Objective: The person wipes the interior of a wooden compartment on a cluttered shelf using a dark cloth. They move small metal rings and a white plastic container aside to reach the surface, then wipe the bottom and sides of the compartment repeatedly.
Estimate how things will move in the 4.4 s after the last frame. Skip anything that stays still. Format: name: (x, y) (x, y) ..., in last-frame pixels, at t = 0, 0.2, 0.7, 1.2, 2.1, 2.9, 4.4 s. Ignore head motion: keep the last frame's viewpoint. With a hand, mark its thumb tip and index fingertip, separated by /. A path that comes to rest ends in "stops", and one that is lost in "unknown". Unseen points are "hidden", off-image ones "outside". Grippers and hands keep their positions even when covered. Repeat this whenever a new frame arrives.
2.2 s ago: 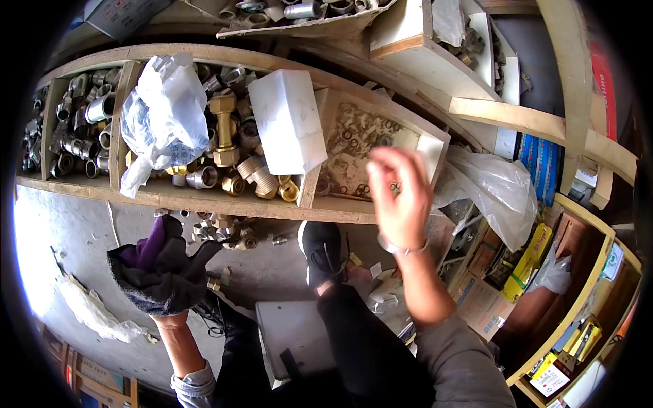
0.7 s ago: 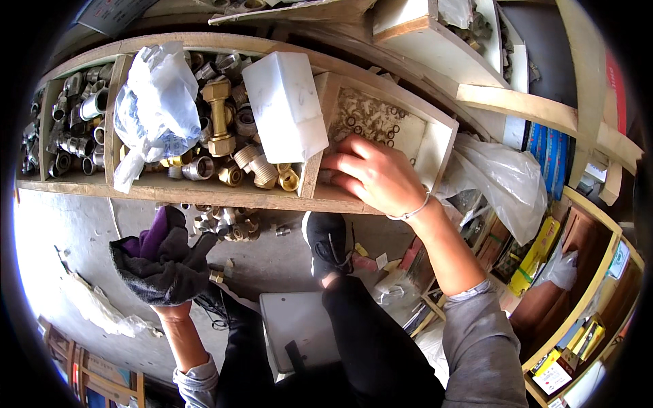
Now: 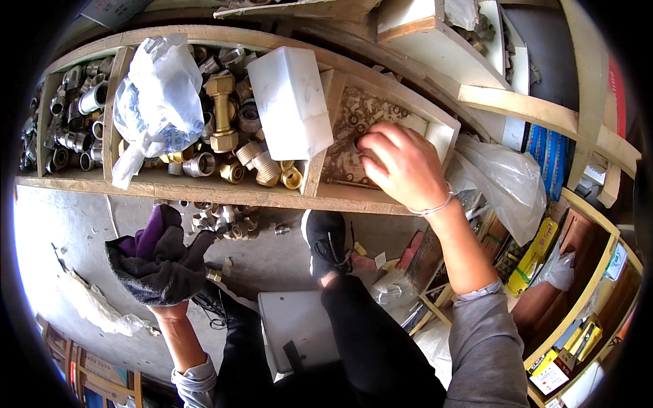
dark grey and purple cloth: (158, 261) (157, 263) (157, 263) (159, 263) (286, 263) (364, 151) (352, 132)
left hand: (171, 260)/(154, 257) (171, 261)/(150, 259) (173, 262)/(151, 257) (176, 250)/(150, 246) (320, 339)/(301, 288) (278, 194)/(288, 187) (92, 117)/(83, 114)
right hand: (363, 170)/(364, 145) (360, 179)/(363, 149) (370, 162)/(375, 147) (385, 148)/(388, 138) (338, 316)/(276, 213) (367, 172)/(367, 131) (363, 158)/(357, 124)

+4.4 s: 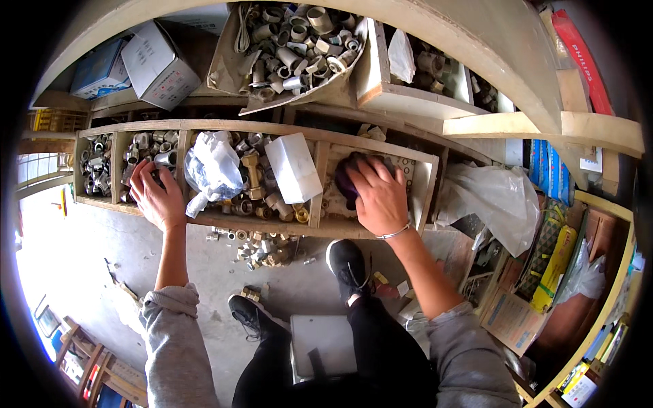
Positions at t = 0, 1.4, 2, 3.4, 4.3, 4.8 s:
dark grey and purple cloth: (352, 180) (339, 174) (345, 173) (364, 187) (346, 180) (373, 190)
right hand: (364, 199)/(355, 173) (344, 186)/(334, 165) (349, 196)/(337, 186) (358, 197)/(348, 191) (346, 197)/(345, 198) (378, 199)/(377, 192)

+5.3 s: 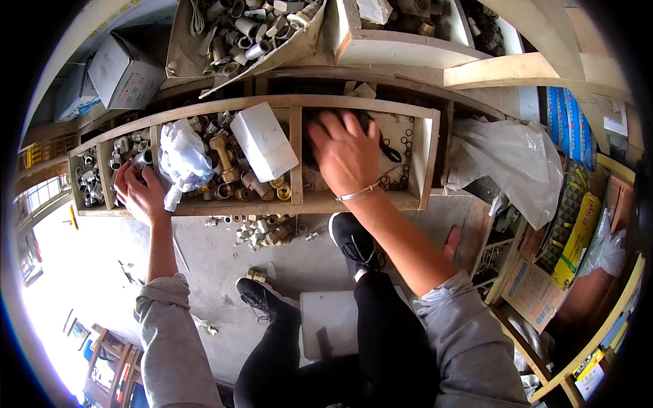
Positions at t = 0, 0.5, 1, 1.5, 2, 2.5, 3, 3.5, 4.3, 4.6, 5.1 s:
dark grey and purple cloth: (332, 138) (339, 142) (338, 146) (350, 138) (361, 135) (352, 150) (340, 157) (346, 152) (327, 159) (330, 153) (354, 147)
right hand: (316, 145)/(315, 136) (342, 153)/(341, 149) (340, 180)/(333, 180) (322, 148)/(313, 123) (326, 146)/(317, 124) (344, 175)/(318, 165) (335, 189)/(326, 191) (329, 181)/(319, 178) (333, 193)/(320, 184) (328, 194)/(316, 195) (367, 184)/(362, 185)

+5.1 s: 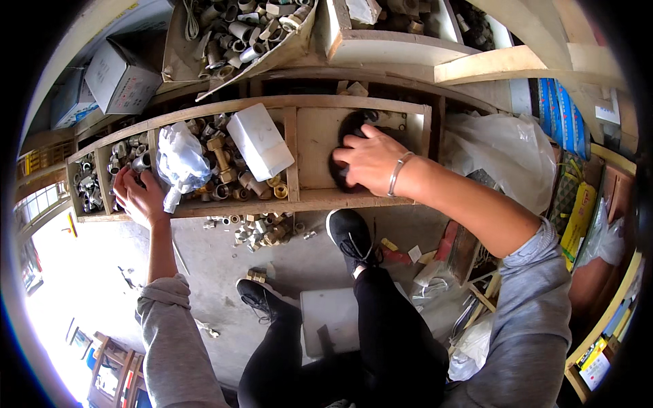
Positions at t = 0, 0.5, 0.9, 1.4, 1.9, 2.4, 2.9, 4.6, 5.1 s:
dark grey and purple cloth: (352, 145) (349, 144) (347, 139) (335, 150) (337, 136) (351, 134) (339, 133) (450, 204) (476, 215)
left hand: (142, 171)/(135, 170) (141, 171)/(133, 169) (142, 170)/(134, 169) (144, 171)/(136, 169) (144, 169)/(137, 170) (145, 170)/(137, 169) (145, 169)/(137, 167) (386, 162)/(403, 147) (337, 161)/(351, 146)
right hand: (365, 180)/(361, 182) (320, 179)/(322, 181) (324, 153)/(313, 148) (327, 163)/(324, 144) (325, 158)/(310, 141) (359, 155)/(349, 151) (344, 148)/(336, 143) (477, 218)/(443, 186) (487, 233)/(468, 197)

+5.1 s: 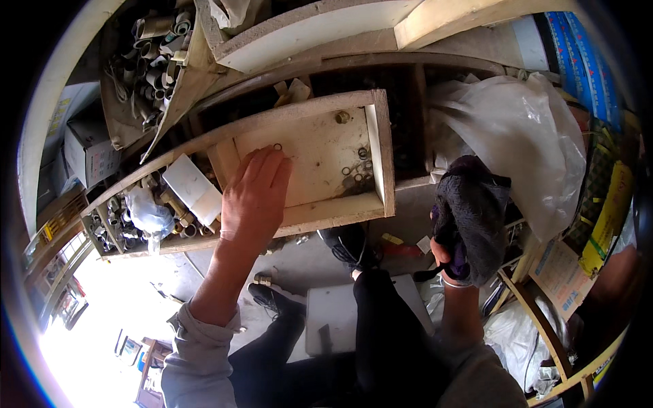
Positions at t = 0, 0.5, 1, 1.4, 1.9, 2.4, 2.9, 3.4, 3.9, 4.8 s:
dark grey and purple cloth: (472, 218) (475, 221) (472, 221) (463, 223) (453, 225) (453, 224) (448, 221) (444, 225) (446, 222) (447, 219)
bunch of small dark rings: (358, 171) (358, 171) (358, 171) (358, 171) (358, 171) (268, 167) (260, 178) (259, 156) (264, 173) (264, 173)
left hand: (285, 180)/(298, 159) (286, 188)/(304, 167) (282, 194)/(298, 178) (340, 197)/(352, 191) (300, 198)/(318, 195) (266, 206)/(277, 200) (339, 179)/(335, 168) (298, 183)/(297, 175) (363, 192)/(367, 174) (283, 148)/(284, 144)
right hand: (486, 241)/(461, 195) (473, 255)/(469, 201) (491, 235)/(461, 191) (494, 230)/(453, 186) (492, 227)/(446, 181) (495, 223)/(449, 181) (494, 226)/(450, 187) (495, 223)/(449, 186) (494, 222)/(450, 185) (495, 214)/(450, 178)

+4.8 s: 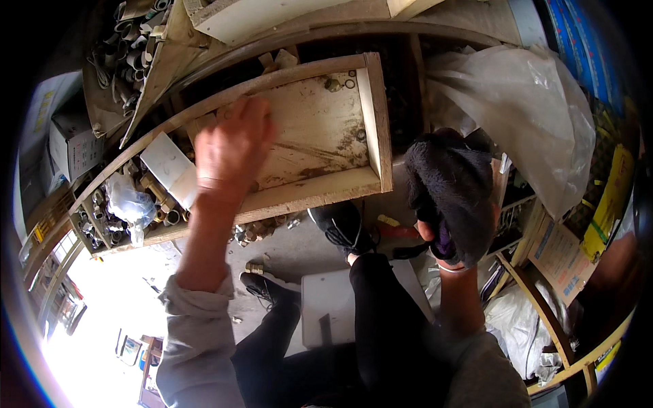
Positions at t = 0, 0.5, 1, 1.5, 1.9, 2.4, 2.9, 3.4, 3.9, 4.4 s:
dark grey and purple cloth: (450, 196) (447, 195) (442, 196) (435, 197) (437, 194) (434, 195) (442, 196) (437, 197) (429, 195) (437, 194)
bunch of small dark rings: (251, 148) (251, 148) (251, 148) (251, 148) (242, 119) (253, 148) (238, 124) (242, 145) (242, 145) (241, 121)
left hand: (271, 122)/(272, 118) (355, 135)/(354, 124) (335, 130)/(338, 124) (319, 145)/(340, 130) (284, 140)/(305, 111) (314, 126)/(333, 95) (272, 164)/(282, 142) (324, 114)/(352, 81) (304, 129)/(329, 103) (269, 154)/(291, 123)
right hand: (500, 190)/(452, 152) (499, 196)/(449, 158) (498, 191)/(448, 152) (491, 192)/(440, 158) (493, 193)/(444, 157) (493, 185)/(437, 153) (495, 186)/(448, 151) (490, 185)/(433, 154) (488, 189)/(432, 150) (490, 184)/(437, 150)

